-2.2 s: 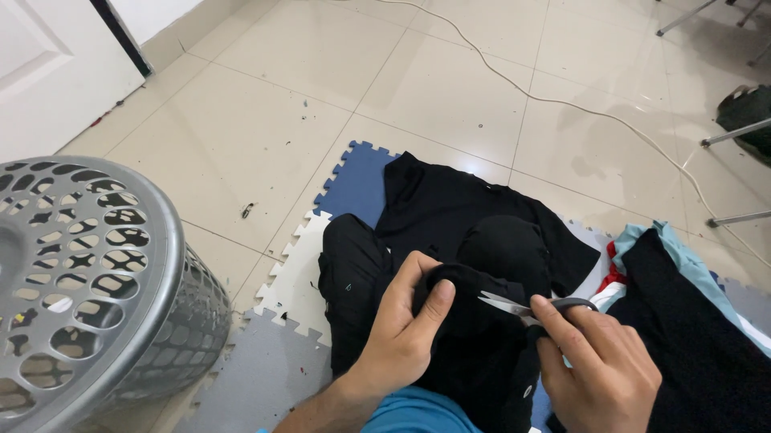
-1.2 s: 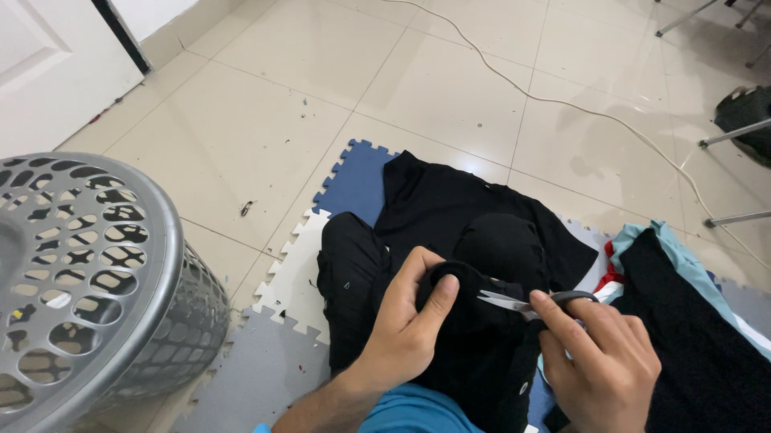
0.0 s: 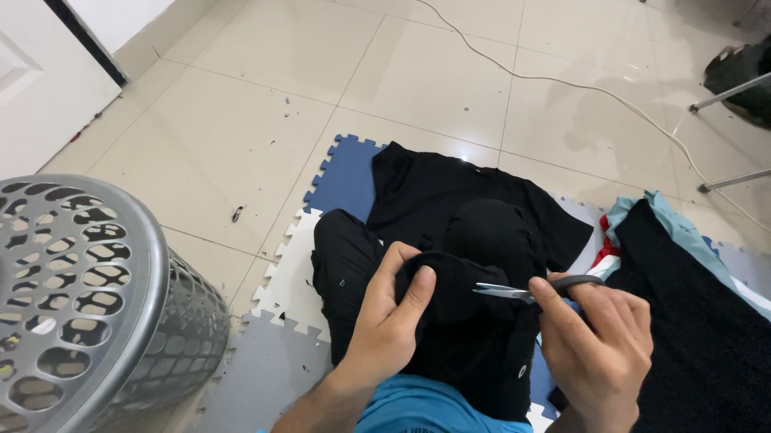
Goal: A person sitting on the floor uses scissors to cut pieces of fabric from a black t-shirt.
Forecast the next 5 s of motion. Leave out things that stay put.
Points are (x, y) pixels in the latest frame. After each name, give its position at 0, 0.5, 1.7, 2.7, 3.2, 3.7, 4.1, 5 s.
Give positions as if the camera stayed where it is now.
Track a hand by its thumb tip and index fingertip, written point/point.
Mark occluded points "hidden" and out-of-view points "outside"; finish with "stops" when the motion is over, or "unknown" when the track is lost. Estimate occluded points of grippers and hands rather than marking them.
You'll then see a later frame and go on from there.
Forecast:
left hand: (431, 271)/(437, 275) (438, 277)/(443, 279) (447, 284)/(444, 292) (452, 284)/(448, 289) (452, 286)/(449, 289) (455, 290)/(452, 292) (458, 291)/(453, 294) (462, 291)/(457, 296)

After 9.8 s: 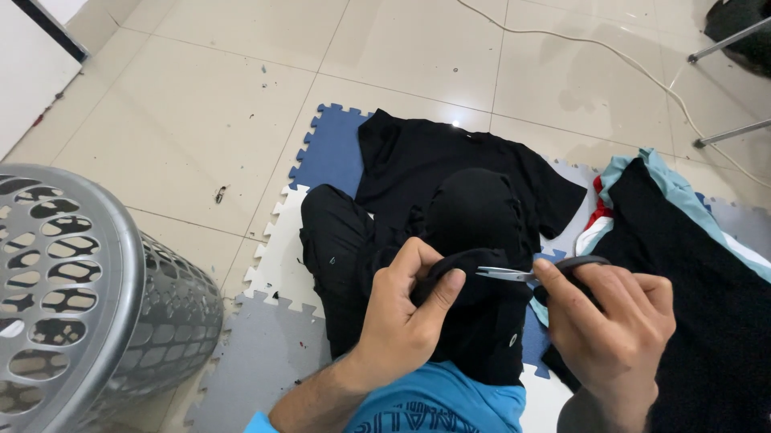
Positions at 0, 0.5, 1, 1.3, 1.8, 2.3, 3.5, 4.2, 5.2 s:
black-handled scissors: (532, 277) (531, 275) (530, 272) (540, 276) (529, 264) (540, 242) (541, 253) (559, 244) (605, 269)
black t-shirt: (470, 307) (469, 308) (469, 307) (467, 304) (470, 305) (471, 300) (475, 303) (456, 296) (450, 306)
left hand: (463, 278)/(451, 281) (463, 276)/(452, 279) (464, 276)/(453, 279) (458, 272)/(449, 277) (458, 268)/(448, 273) (445, 255)/(441, 261) (496, 277)/(446, 253) (427, 248)/(418, 281) (403, 258)/(381, 276)
right hand: (553, 275)/(542, 263) (552, 270)/(541, 263) (552, 265)/(538, 261) (550, 288)/(546, 260) (504, 290)/(522, 242) (515, 273)/(529, 228) (501, 273)/(532, 233) (531, 271)/(551, 222) (570, 301)/(590, 250)

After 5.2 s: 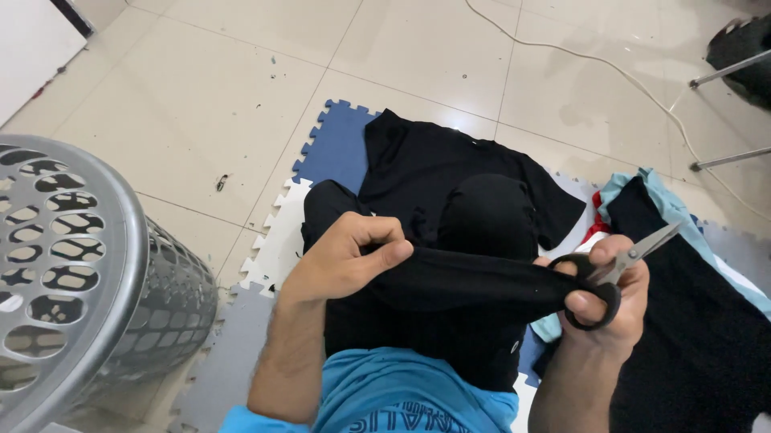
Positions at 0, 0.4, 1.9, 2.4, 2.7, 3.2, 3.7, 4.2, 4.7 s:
black-handled scissors: (611, 272) (592, 280) (511, 262) (622, 286) (592, 290) (507, 261) (617, 281) (614, 272) (609, 273)
black t-shirt: (455, 301) (439, 301) (441, 312) (456, 297) (446, 304) (429, 319) (452, 295) (461, 293) (463, 296)
left hand: (411, 250)/(387, 267) (416, 238)/(389, 263) (449, 276)/(448, 262) (398, 251)/(394, 240) (414, 261)/(404, 253) (452, 274)/(429, 269) (376, 216)/(381, 216) (380, 226)/(369, 228) (390, 212)/(383, 228)
right hand: (573, 303)/(597, 253) (555, 311)/(580, 263) (480, 288)/(500, 248) (565, 308)/(583, 261) (549, 306)/(563, 264) (476, 286)/(492, 248) (577, 304)/(597, 260) (572, 281)/(607, 245) (563, 278)/(606, 241)

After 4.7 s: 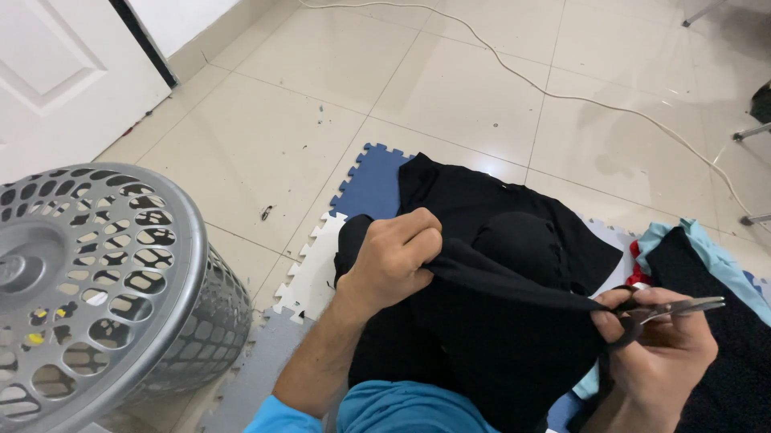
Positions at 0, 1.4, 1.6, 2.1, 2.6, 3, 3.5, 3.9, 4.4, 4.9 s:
black-handled scissors: (644, 314) (638, 338) (702, 353) outside (640, 352) (607, 336) (590, 336) (624, 351) stops
black t-shirt: (496, 327) (433, 272) (437, 254) (394, 311) (512, 322) (511, 324) (526, 328) (502, 324) (526, 314) (565, 285)
left hand: (430, 244)/(424, 257) (388, 174)/(393, 189) (373, 148)/(379, 161) (290, 273)/(292, 249) (503, 308)/(489, 314) (502, 306)/(480, 320) (533, 308)/(515, 333) (547, 310)/(529, 323) (541, 253)/(535, 276) (514, 254)/(519, 255)
right hand: (598, 318)/(641, 283) (615, 348)/(654, 320) (671, 366)/(711, 329) outside (628, 374)/(647, 359) (598, 355)/(600, 350) (582, 346)/(588, 343) (525, 335)/(522, 299) (556, 330)/(560, 325) (629, 247)/(626, 252)

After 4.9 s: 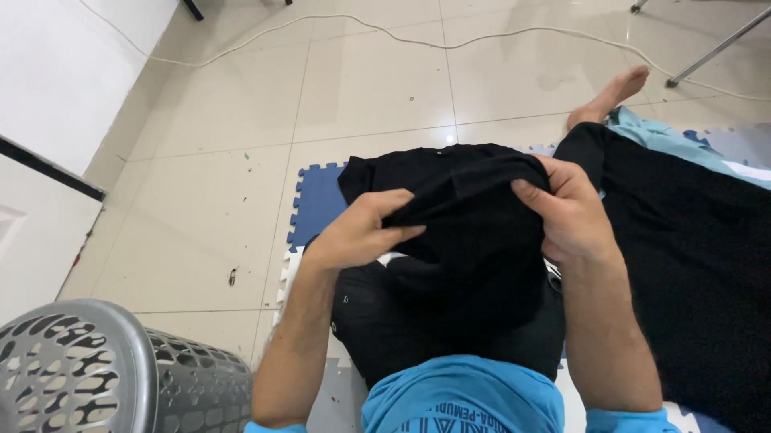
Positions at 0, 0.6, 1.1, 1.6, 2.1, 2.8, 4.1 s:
black t-shirt: (467, 241) (456, 229) (456, 223) (469, 222) (461, 213) (468, 216) (450, 209)
left hand: (413, 231)/(418, 229) (411, 229)/(421, 218) (417, 159)/(433, 155) (418, 216)/(417, 200) (434, 187)/(442, 164) (441, 154)/(449, 149) (402, 170)/(401, 155)
right hand: (507, 183)/(506, 189) (514, 176)/(504, 172) (502, 227)/(508, 223) (529, 172)/(522, 171) (523, 163)/(518, 165) (522, 180)/(519, 179) (487, 191)/(480, 159)

